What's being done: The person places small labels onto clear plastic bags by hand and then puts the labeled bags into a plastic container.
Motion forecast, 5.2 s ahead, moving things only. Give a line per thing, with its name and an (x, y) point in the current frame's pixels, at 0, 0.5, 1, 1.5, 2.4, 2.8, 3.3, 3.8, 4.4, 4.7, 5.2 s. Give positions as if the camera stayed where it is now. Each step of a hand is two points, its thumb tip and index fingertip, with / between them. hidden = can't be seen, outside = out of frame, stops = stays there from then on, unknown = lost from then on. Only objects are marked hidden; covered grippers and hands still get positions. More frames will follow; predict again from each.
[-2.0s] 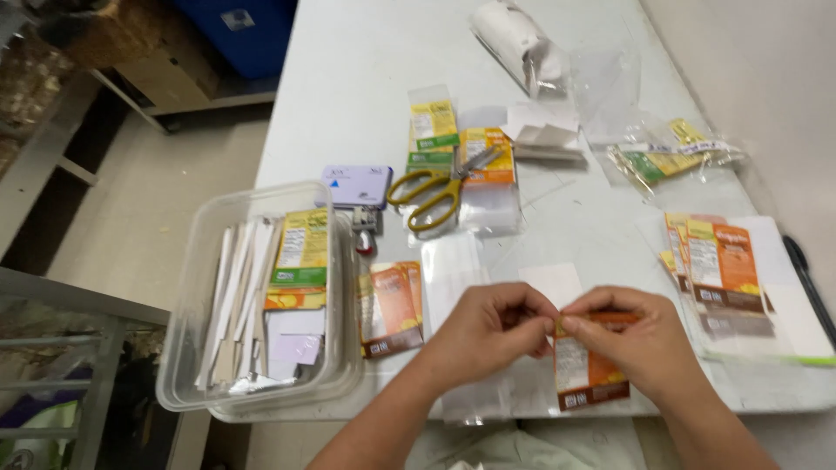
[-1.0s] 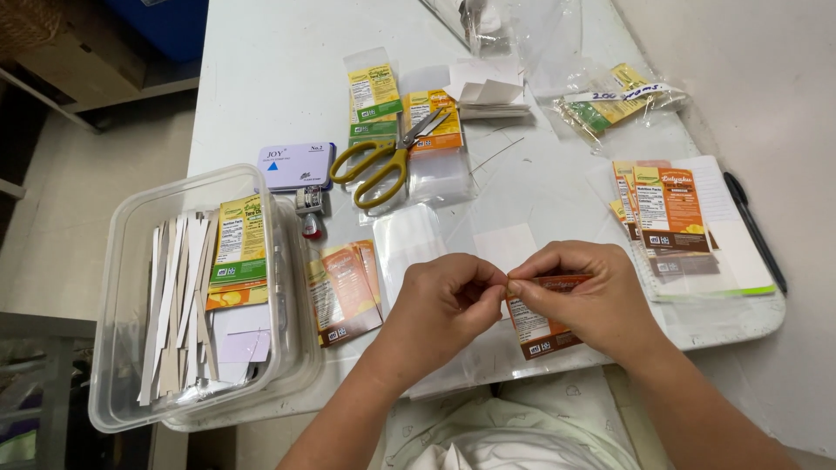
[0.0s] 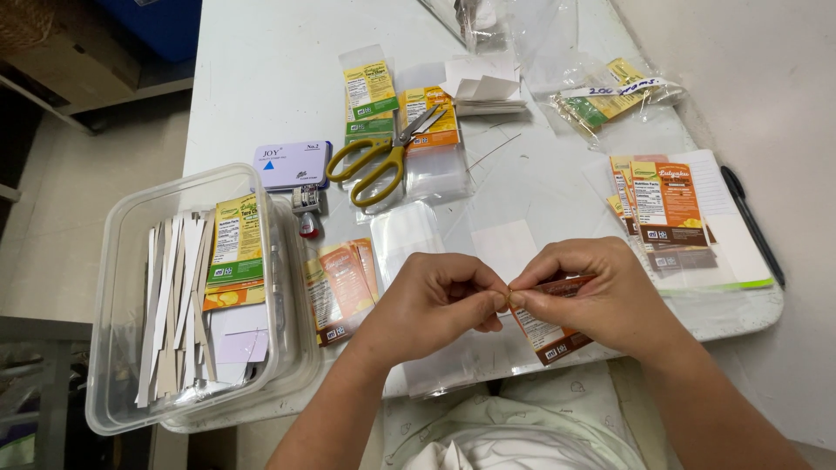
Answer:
orange and brown product label: (551, 320) (552, 320) (548, 320) (546, 319) (538, 314) (538, 315) (534, 308) (536, 315) (541, 318) (542, 318) (535, 314)
left hand: (500, 303)/(508, 305) (502, 300)/(507, 301) (500, 299)/(505, 302) (499, 295)/(503, 299) (490, 297)/(495, 299) (488, 295)/(493, 307) (486, 294)/(484, 292) (487, 305)/(484, 312) (496, 297)/(502, 298) (495, 294)/(500, 296) (491, 295)/(494, 300)
right hand: (518, 303)/(515, 293) (515, 299)/(513, 290) (510, 297)/(510, 288) stops

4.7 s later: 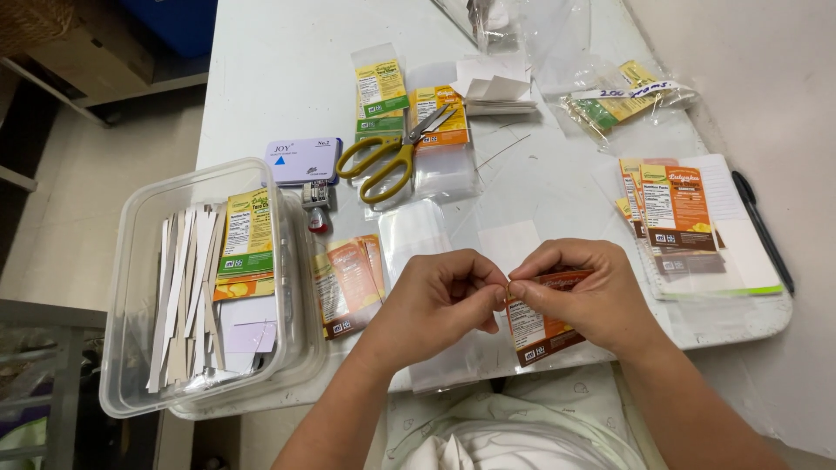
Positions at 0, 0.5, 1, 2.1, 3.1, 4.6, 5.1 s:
orange and brown product label: (547, 319) (541, 314) (540, 314) (543, 315) (549, 321) (547, 318) (534, 263)
right hand: (514, 290)/(518, 280) (512, 294)/(512, 284) (511, 294)/(510, 288) (513, 297)/(511, 288) (514, 302)/(515, 292) (516, 299)/(513, 291) (541, 288)/(565, 229)

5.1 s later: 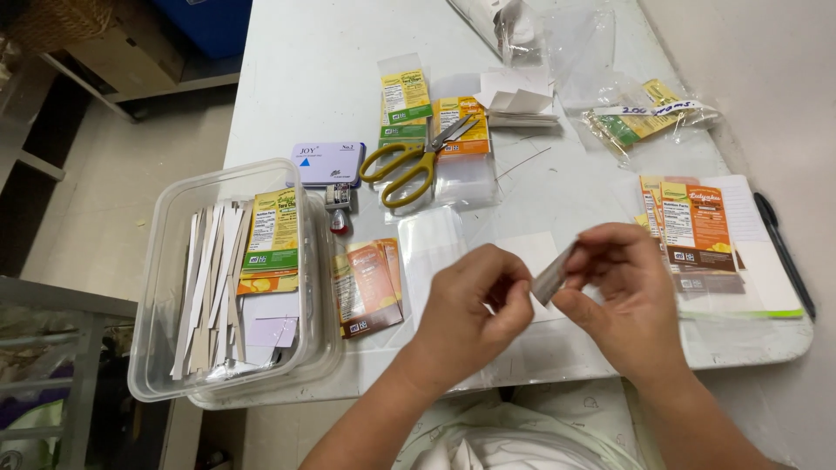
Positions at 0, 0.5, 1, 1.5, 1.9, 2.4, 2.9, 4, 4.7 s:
orange and brown product label: (555, 273) (552, 272) (568, 259) (567, 256) (555, 290) (557, 290) (537, 270) (536, 277) (537, 281)
white label backing paper: hidden (535, 276) (522, 245) (536, 231) (527, 289) hidden hidden hidden hidden
left hand: (521, 288)/(522, 290) (506, 273)/(510, 279) (507, 252)/(497, 266) (543, 288)/(530, 249) (527, 292)/(545, 285) (526, 279)/(528, 280) (504, 278)/(511, 274) (512, 305)/(512, 283) (518, 307)/(513, 267)
right hand: (560, 297)/(586, 241) (570, 279)/(566, 253) (586, 292)/(582, 270) (582, 287)/(569, 252) (559, 292)/(554, 282) (568, 277)/(560, 269) (553, 278)/(561, 262) (554, 298)/(553, 265) (556, 300)/(555, 263)

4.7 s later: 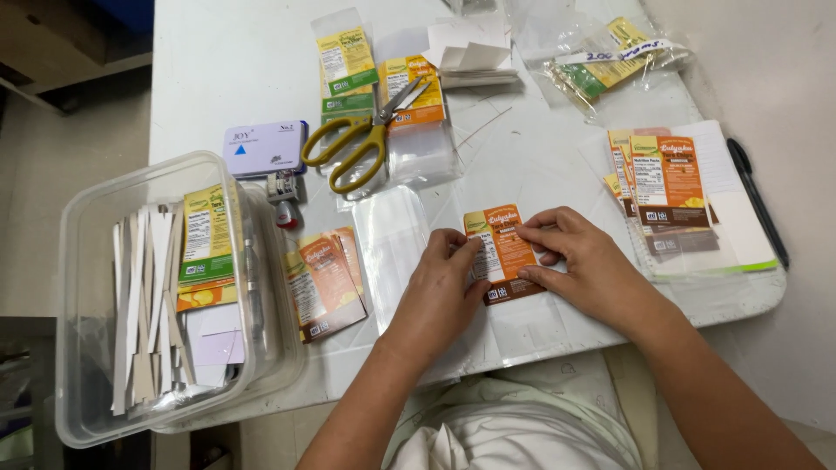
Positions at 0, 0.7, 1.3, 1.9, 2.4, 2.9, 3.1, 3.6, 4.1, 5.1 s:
orange and brown product label: (503, 255) (501, 254) (503, 254) (500, 252) (507, 248) (510, 249) (511, 254) (660, 181) (655, 191) (655, 191)
clear plastic bag with white patch: (511, 281) (511, 281) (511, 281) (507, 288) (525, 280) (529, 278) (529, 282) (666, 201) (662, 214) (662, 214)
white label backing paper: hidden hidden hidden (543, 346) outside (467, 37) stops
orange and brown product label: hidden hidden hidden hidden hidden hidden hidden (328, 276) (328, 288) (326, 301)
clear plastic bag with white patch: hidden hidden hidden hidden hidden hidden hidden (408, 283) (404, 286) (512, 273)
left hand: (485, 285)/(477, 243) (484, 280)/(475, 250) (487, 298)/(489, 297) (523, 370)/(523, 364) (436, 20)/(453, 11) (483, 137)/(478, 89) (382, 228)/(369, 178) (363, 325)/(334, 289) (351, 339)/(335, 311) (320, 359)/(330, 321)
right hand: (524, 273)/(521, 233) (483, 218)/(485, 215) (469, 226)/(481, 218) (473, 221)/(477, 210) (500, 302)/(510, 209) (516, 300)/(513, 202) (514, 306)/(524, 201) (673, 198)/(693, 161) (426, 377)/(408, 312) (559, 333)/(534, 303)

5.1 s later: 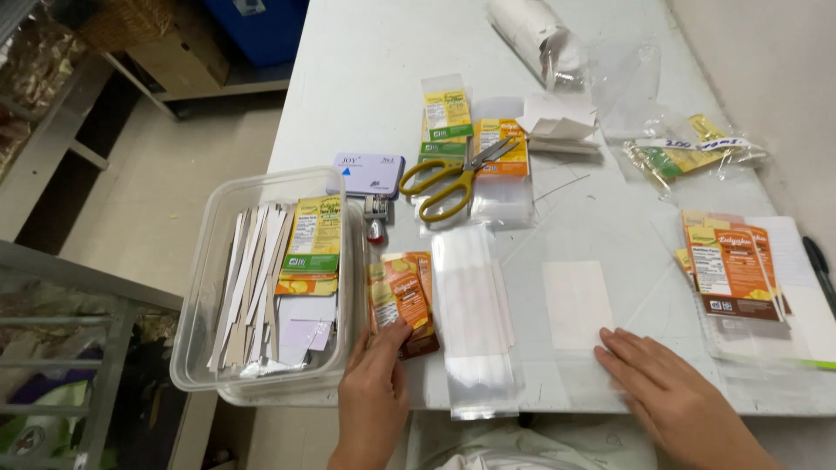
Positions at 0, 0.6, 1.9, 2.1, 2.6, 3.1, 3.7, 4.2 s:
orange and brown product label: (404, 311) (618, 345) (614, 353) (617, 352) (624, 349) (631, 350) (633, 356) (632, 358)
left hand: (387, 363)/(406, 329) (589, 343)/(581, 294) (576, 308)/(577, 311) (576, 311)/(575, 312) (581, 312)/(577, 312) (575, 314)/(577, 316) (575, 317)/(584, 323) (570, 325)/(575, 327)
right hand: (619, 389)/(599, 352) (613, 326)/(602, 316) (579, 312)/(578, 302) (577, 310)/(578, 299) (583, 312)/(580, 302) (593, 316)/(587, 308) (587, 322)/(584, 309) (583, 330)/(582, 316)

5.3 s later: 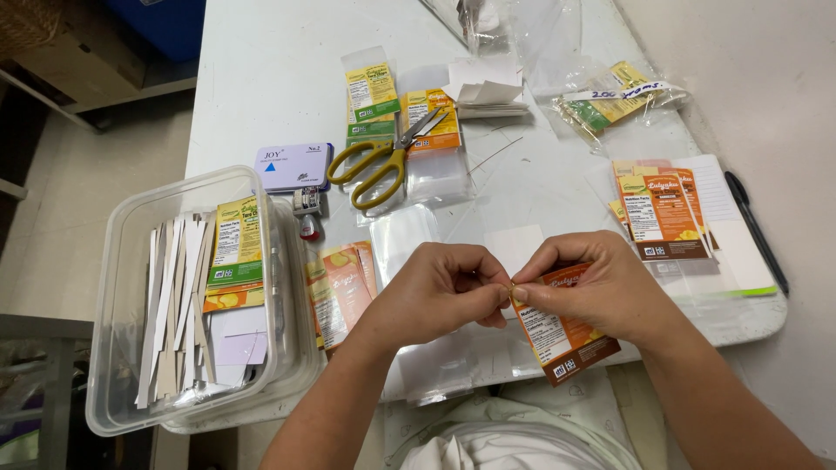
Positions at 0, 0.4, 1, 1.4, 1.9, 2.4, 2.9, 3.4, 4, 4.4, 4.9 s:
orange and brown product label: (564, 325) (565, 321) (512, 261) (515, 250) (540, 254) (536, 277) (525, 260) (517, 256) (525, 268) stops
left hand: (508, 297)/(512, 300) (504, 297)/(509, 302) (525, 299)/(530, 298) (535, 281)/(510, 281) (492, 256)/(489, 241) (495, 270)/(510, 253) (500, 254)/(481, 241) (489, 278)/(491, 252) (503, 294)/(503, 263) (502, 295)/(503, 263) (503, 293)/(499, 247)
right hand: (518, 302)/(518, 290) (519, 300)/(518, 286) (539, 284)/(534, 246) (534, 284)/(533, 259) (558, 278)/(545, 249) (539, 267)/(537, 243) (535, 254)/(524, 243) (528, 269)/(533, 245) (539, 286)/(540, 265) (539, 288)/(541, 267) (541, 288)/(541, 251)

